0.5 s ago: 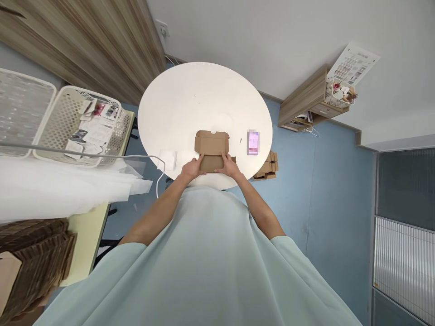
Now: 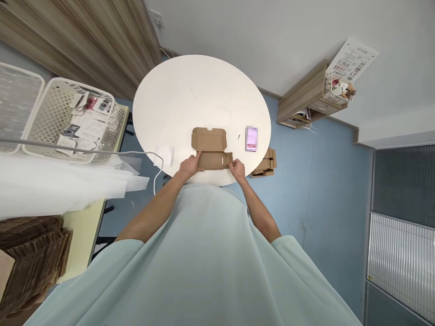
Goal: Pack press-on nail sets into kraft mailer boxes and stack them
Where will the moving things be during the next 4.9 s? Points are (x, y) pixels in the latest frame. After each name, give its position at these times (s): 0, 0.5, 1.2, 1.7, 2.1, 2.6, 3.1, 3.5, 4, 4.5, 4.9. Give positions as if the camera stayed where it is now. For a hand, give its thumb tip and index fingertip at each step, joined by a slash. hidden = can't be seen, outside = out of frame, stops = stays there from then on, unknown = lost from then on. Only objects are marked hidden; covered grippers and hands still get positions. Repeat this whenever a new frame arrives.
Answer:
kraft mailer box: (210, 149) (210, 150) (210, 150) (210, 149) (209, 149) (209, 146) (209, 146) (210, 146) (213, 145) (213, 147) (212, 139)
white foam-wrapped packet: (164, 155) (164, 155) (164, 155) (162, 154) (161, 154) (185, 155) (211, 160) (210, 158) (210, 157) (210, 151) (210, 151)
left hand: (204, 169)/(201, 148) (205, 171)/(200, 151) (204, 169)/(199, 154) (170, 156)/(156, 154) (172, 157)/(157, 155) (191, 159)/(182, 161) (210, 164)/(203, 163) (208, 164)/(204, 162) (204, 162)/(203, 162) unknown
right hand: (231, 163)/(230, 164) (223, 162)/(223, 164) (225, 161)/(226, 164) (218, 158)/(219, 163) (213, 160)/(214, 165) (201, 160)/(206, 159) (216, 162)/(218, 160) (217, 165)/(215, 160) (215, 163)/(213, 162) (226, 144)/(231, 141) (223, 138)/(230, 130)

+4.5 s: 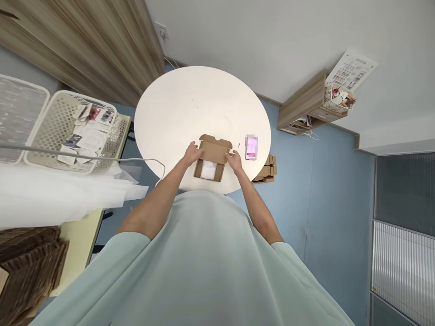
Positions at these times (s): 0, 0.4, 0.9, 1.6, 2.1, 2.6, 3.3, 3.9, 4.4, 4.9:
kraft mailer box: (213, 157) (212, 149) (211, 162) (212, 166) (213, 169) (212, 168) (212, 164) (215, 172) stops
right hand: (226, 153)/(231, 149) (223, 148)/(230, 139) (223, 169)/(224, 156) (225, 178)/(223, 174) (224, 181)/(224, 176) (225, 179)/(224, 174) (225, 174)/(225, 168) (230, 171)/(228, 172) (229, 171)/(228, 166) (228, 172)/(227, 167)

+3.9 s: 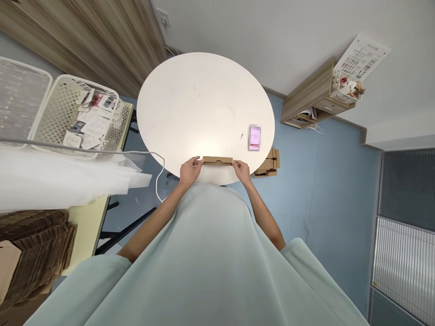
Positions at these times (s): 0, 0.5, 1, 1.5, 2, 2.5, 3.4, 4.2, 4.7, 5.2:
kraft mailer box: (217, 160) (217, 160) (217, 161) (219, 161) (222, 168) (248, 192) (298, 176) (284, 153) (275, 151) (275, 151)
left hand: (202, 160)/(201, 157) (204, 161)/(204, 155) (204, 162)/(203, 157) (204, 170)/(205, 164) (212, 177)/(209, 174) (237, 198)/(234, 195) (288, 183)/(285, 180) unknown
right hand: (232, 160)/(230, 162) (231, 161)/(230, 155) (231, 161)/(229, 156) (233, 169)/(231, 163) (234, 174)/(235, 175) (258, 200)/(261, 198) (308, 182)/(306, 183) (291, 156)/(289, 158) (281, 153)/(279, 155) (286, 156)/(285, 157)

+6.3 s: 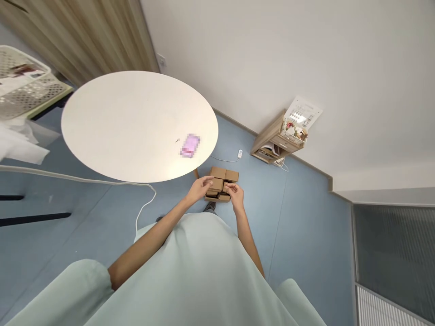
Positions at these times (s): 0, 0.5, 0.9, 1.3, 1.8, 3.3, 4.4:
left hand: (212, 182)/(215, 178) (128, 183)/(139, 174) (48, 177)/(65, 168) outside outside outside outside/(7, 81)
right hand: (225, 186)/(227, 186) (152, 190)/(160, 188) (73, 174)/(87, 172) (14, 137)/(34, 139) outside/(5, 110) outside (7, 70)/(39, 84)

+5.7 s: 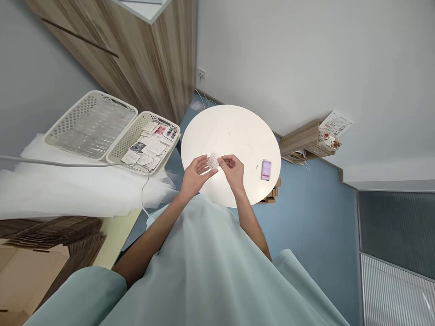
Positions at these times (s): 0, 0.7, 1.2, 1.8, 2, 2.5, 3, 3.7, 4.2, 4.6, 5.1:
press-on nail card: (213, 162) (216, 167) (216, 171) (220, 171) (221, 171) (220, 174) (223, 173) (230, 175) (231, 176) (223, 179) (206, 182)
left hand: (218, 170)/(208, 157) (209, 167)/(206, 167) (213, 165)/(212, 176) (219, 161)/(213, 170) (220, 163)/(214, 170) (220, 167)/(216, 174) (223, 173)/(217, 168) (234, 175)/(229, 173) (241, 175)/(232, 172) (229, 177)/(222, 175) (205, 182)/(200, 181)
right hand: (219, 157)/(221, 160) (226, 162)/(227, 164) (226, 169)/(225, 171) (227, 179)/(227, 177) (224, 179)/(225, 172) (214, 184)/(219, 159) (226, 183)/(236, 156) (227, 183)/(231, 162) (233, 183)/(237, 165) (227, 184)/(227, 166) (205, 185)/(203, 170)

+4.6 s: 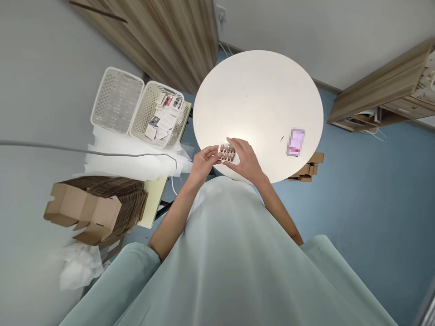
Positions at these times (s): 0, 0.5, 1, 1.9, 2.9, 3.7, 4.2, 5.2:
press-on nail card: (227, 153) (216, 155) (215, 152) (215, 152) (215, 152) (215, 152) hidden hidden
clear plastic case: hidden hidden hidden hidden (104, 109) (186, 129) (231, 152) (222, 160)
left hand: (223, 152)/(221, 149) (205, 157)/(204, 154) (176, 150)/(179, 147) (133, 109)/(128, 105) (128, 115)/(112, 105) (193, 147)/(174, 119) (219, 157)/(218, 128) (222, 166)/(222, 144)
right hand: (221, 160)/(222, 138) (210, 159)/(207, 142) (204, 149)/(203, 149) (159, 134)/(160, 138) (170, 140)/(170, 143) (191, 128)/(203, 126) (240, 152)/(242, 150) (217, 174)/(226, 155)

